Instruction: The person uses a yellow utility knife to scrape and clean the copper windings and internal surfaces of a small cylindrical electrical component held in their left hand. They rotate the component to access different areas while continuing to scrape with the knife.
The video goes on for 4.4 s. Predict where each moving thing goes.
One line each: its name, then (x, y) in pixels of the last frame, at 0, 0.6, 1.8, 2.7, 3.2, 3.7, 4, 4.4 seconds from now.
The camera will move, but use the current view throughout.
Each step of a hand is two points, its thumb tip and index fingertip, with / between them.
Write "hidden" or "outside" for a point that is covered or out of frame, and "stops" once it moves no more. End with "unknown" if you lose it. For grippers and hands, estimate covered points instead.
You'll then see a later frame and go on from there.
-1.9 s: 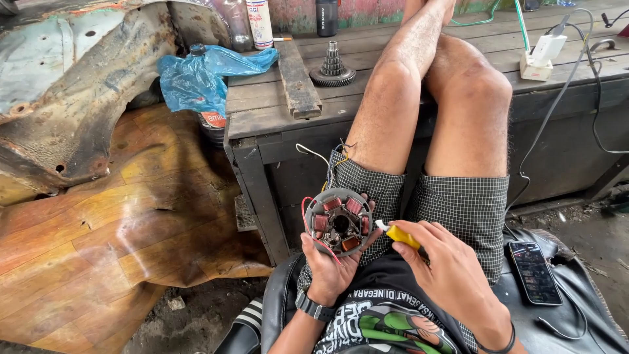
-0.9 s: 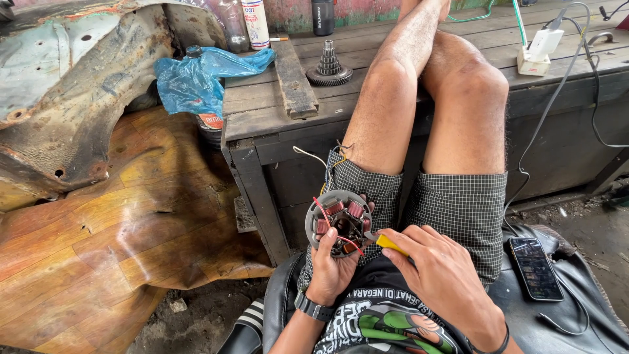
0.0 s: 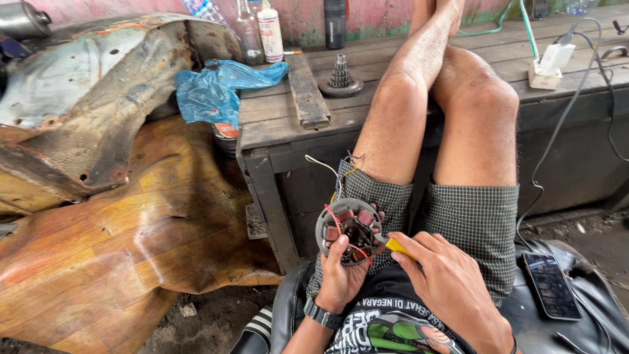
round stator with copper coils and wires: (349, 232) (351, 234) (347, 215) (353, 209) stops
left hand: (348, 234)/(357, 207) (350, 236)/(359, 210) (344, 220)/(354, 189) (361, 220)/(361, 187) stops
right hand: (395, 259)/(393, 236) (400, 258)/(395, 235) (401, 229)/(396, 210) (389, 223)/(392, 218) (389, 231)/(396, 230) (388, 232)/(396, 229) (388, 230)/(396, 226) (386, 221)/(396, 222)

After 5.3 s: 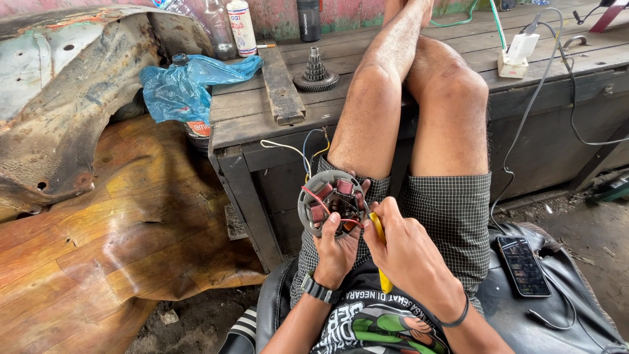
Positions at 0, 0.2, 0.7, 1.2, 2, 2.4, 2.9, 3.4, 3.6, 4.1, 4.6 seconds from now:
right hand: (367, 223)/(377, 219) (366, 221)/(377, 219) (366, 214)/(376, 218) (364, 216)/(375, 217) (369, 228)/(377, 228) (366, 211)/(377, 216) (363, 210)/(375, 215) (368, 212)/(380, 216) (364, 215)/(376, 218) (366, 216)/(377, 220) (366, 223)/(377, 223)

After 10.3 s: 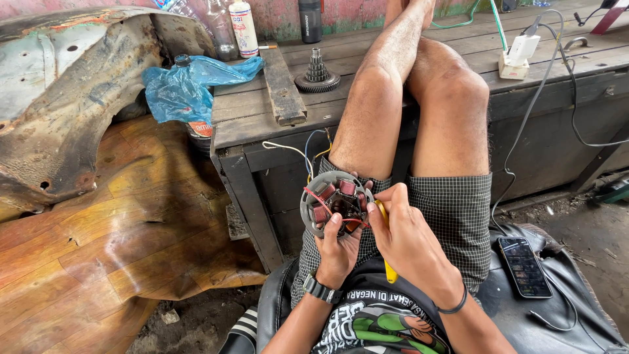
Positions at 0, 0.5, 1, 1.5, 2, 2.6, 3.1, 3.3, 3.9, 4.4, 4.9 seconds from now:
yellow utility knife: (386, 235) (385, 237) (385, 241) (385, 248) (385, 244) (384, 243) (403, 221) (406, 230) stops
right hand: (371, 206)/(379, 206) (367, 209)/(376, 209) (368, 216)/(377, 216) (369, 224)/(376, 219) (369, 219)/(379, 217) (366, 218)/(377, 216) (376, 211)/(380, 208) (375, 220)/(378, 215) (376, 228)/(375, 219) (378, 223)/(377, 212) (378, 226)/(379, 219)

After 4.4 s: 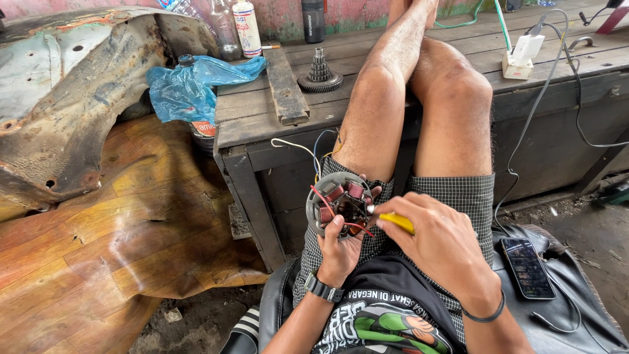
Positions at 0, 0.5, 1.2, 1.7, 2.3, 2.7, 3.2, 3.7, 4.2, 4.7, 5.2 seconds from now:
round stator with copper coils and wires: (340, 205) (340, 206) (338, 205) (340, 205) (342, 203) (344, 206) (346, 208) (353, 214) (388, 237) (396, 244) (398, 233)
yellow utility knife: (409, 226) (408, 229) (401, 274) (386, 309) (464, 249) (438, 222) (438, 223) (456, 236) (473, 227) (475, 220) (496, 246)
left hand: (344, 216)/(344, 186) (343, 216)/(351, 184) (339, 216)/(346, 186) (339, 215)/(350, 185) (339, 212)/(346, 186) (332, 210)/(354, 181) (324, 206)/(356, 183) (335, 213)/(364, 188) (373, 224)/(392, 201) (372, 215)/(409, 206) (392, 238)/(392, 196)
right hand: (381, 224)/(379, 213) (381, 227)/(381, 219) (398, 237)/(400, 236) (413, 314)/(358, 285) (439, 224)/(443, 208) (415, 223)/(411, 208) (407, 219)/(404, 209) (433, 216)/(424, 207) (453, 212)/(441, 221) (460, 213)/(446, 215) (477, 228)/(461, 235)

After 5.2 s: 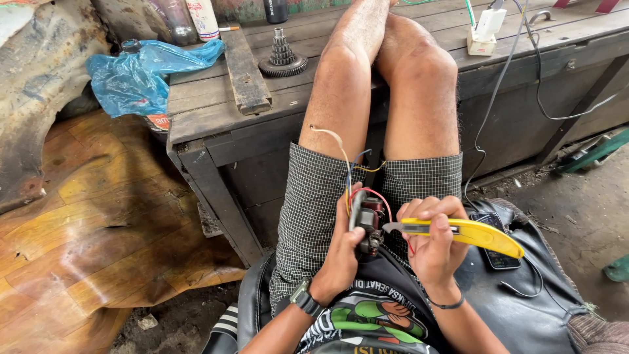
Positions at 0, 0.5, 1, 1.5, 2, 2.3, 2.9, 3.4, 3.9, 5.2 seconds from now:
round stator with copper coils and wires: (366, 223) (371, 226) (382, 227) (378, 233) (369, 234) (374, 239) (327, 259) (308, 291) (312, 287) (312, 286)
yellow utility knife: (458, 231) (460, 221) (467, 221) (442, 214) (445, 205) (443, 199) (419, 242) (374, 258) (372, 258) (374, 265)
left hand: (360, 229)/(358, 185) (364, 237)/(367, 190) (385, 246)/(379, 191) (375, 246)/(374, 193) (365, 255)/(367, 197) (377, 268)/(373, 201) (332, 278)/(323, 215) (322, 324)/(305, 257) (323, 315)/(306, 248) (318, 315)/(312, 255)
right hand: (439, 214)/(425, 222) (457, 208)/(431, 208) (449, 203)/(428, 217) (410, 202)/(400, 219) (413, 220)/(406, 212) (411, 214)/(405, 203) (369, 258)/(376, 246) (333, 279)/(341, 269) (329, 282)/(337, 271) (330, 283)/(338, 275)

